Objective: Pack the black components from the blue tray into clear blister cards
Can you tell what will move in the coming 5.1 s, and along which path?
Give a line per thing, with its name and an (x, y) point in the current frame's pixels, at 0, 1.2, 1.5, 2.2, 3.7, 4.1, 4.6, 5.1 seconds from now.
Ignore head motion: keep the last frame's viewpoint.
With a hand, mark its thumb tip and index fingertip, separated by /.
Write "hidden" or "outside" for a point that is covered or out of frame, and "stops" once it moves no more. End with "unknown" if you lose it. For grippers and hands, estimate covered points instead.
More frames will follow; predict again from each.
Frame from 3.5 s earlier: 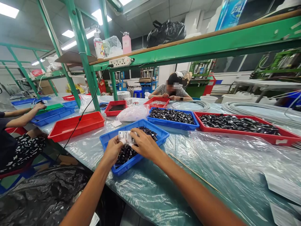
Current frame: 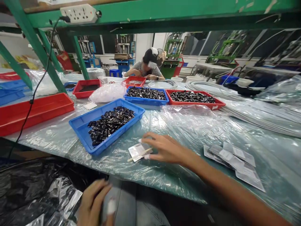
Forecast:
thin wooden stick: (140, 155) (157, 134) (151, 123) (151, 126) (164, 140) stops
clear blister card: (138, 151) (138, 151) (134, 153) (133, 155) (124, 143) (117, 129) (106, 112) (103, 111)
right hand: (150, 152)/(144, 143) (140, 132)/(146, 150) (137, 122)/(140, 139) (135, 130)/(142, 146) (130, 148)/(124, 140) (119, 134)/(115, 125) (109, 115)/(107, 111) (110, 116)/(106, 105)

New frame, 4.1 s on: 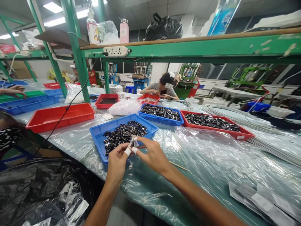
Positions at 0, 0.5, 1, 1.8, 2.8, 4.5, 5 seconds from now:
thin wooden stick: (176, 165) (176, 165) (176, 165) (176, 165) (176, 165) (164, 161) (227, 175)
clear blister card: (133, 144) (123, 125) (122, 124) (123, 125) (114, 128) hidden hidden
clear blister card: (261, 202) (261, 202) (261, 202) (261, 202) (261, 202) (261, 202) (246, 192)
left hand: (132, 147)/(132, 145) (120, 128)/(123, 126) (120, 125)/(119, 123) (123, 128)/(122, 127) (113, 128)/(112, 127) unknown
right hand: (134, 149)/(132, 139) (126, 129)/(125, 125) (127, 130)/(125, 120) (125, 133)/(124, 122) (127, 132)/(124, 124) (179, 169)/(175, 170) (243, 195)/(235, 179)

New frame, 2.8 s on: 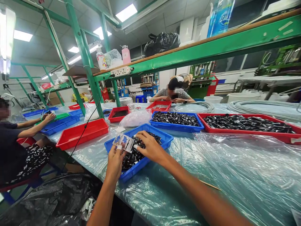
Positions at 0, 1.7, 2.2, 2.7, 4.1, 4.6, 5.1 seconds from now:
thin wooden stick: (207, 184) (183, 177) (280, 199) (178, 141) (200, 169) (199, 158) (189, 169)
clear blister card: outside outside outside (181, 194) (181, 191) (182, 191) (177, 193)
right hand: (138, 145)/(134, 137) (205, 189)/(201, 189) outside/(299, 206) (178, 160)/(172, 162) (177, 161)/(189, 184) (179, 154)/(190, 175) (169, 168)/(182, 191)

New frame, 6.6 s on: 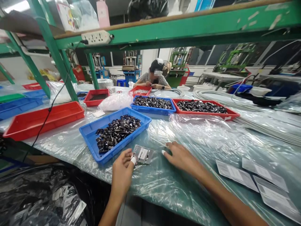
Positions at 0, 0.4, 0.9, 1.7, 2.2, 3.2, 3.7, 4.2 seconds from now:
clear blister card: (142, 154) (133, 141) (112, 127) (103, 129) (100, 131) (104, 131) (106, 131) (102, 132)
small black component: hidden hidden hidden hidden (108, 128) (141, 223) (140, 223) (138, 207)
left hand: (136, 155)/(132, 148) (128, 143)/(128, 139) (107, 127)/(107, 126) (108, 128)/(106, 125) (109, 132)/(104, 127) (105, 131)/(101, 128) (107, 131)/(102, 129) (103, 130)/(99, 128)
right hand: (166, 149)/(166, 146) (132, 150)/(129, 136) (132, 122)/(128, 122) (112, 138)/(105, 129) (112, 132)/(105, 126) outside/(143, 223) outside/(138, 215) (144, 207)/(140, 203)

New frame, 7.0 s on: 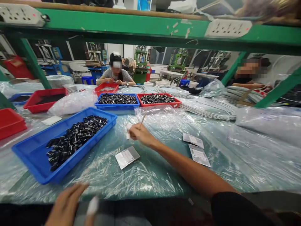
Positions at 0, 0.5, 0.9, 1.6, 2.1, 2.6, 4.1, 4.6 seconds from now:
thin wooden stick: (142, 122) (137, 128) (136, 129) (130, 132) (135, 126) hidden hidden (125, 138)
clear blister card: (127, 157) (130, 157) (125, 159) (121, 163) (123, 156) (89, 142) (60, 135) (50, 135)
left hand: (108, 179)/(104, 164) (130, 159)/(128, 153) (127, 162)/(124, 153) (123, 168)/(120, 156) (118, 165)/(117, 151) (90, 146)/(92, 137) (59, 138)/(58, 136) (54, 135)/(58, 129)
right hand: (125, 128)/(128, 138) (126, 133)/(132, 148) (124, 128)/(129, 143) (118, 131)/(124, 147) (128, 136)/(133, 144) (95, 150)/(83, 139) (88, 126)/(83, 123) (66, 138)/(55, 132)

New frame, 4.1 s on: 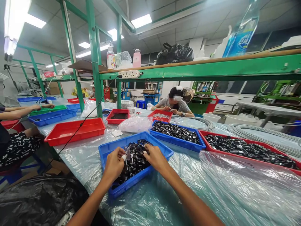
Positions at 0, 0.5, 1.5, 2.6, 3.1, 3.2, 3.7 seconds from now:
thin wooden stick: hidden (201, 204) (201, 204) (207, 202) outside outside (198, 189)
clear blister card: outside outside outside outside outside outside (182, 215)
left hand: (126, 156)/(125, 154) (129, 156)/(129, 150) (126, 153)/(126, 148) unknown
right hand: (145, 153)/(141, 147) (132, 160)/(128, 151) (135, 158)/(129, 149) (219, 222)/(213, 217) outside outside (188, 190)/(188, 202)

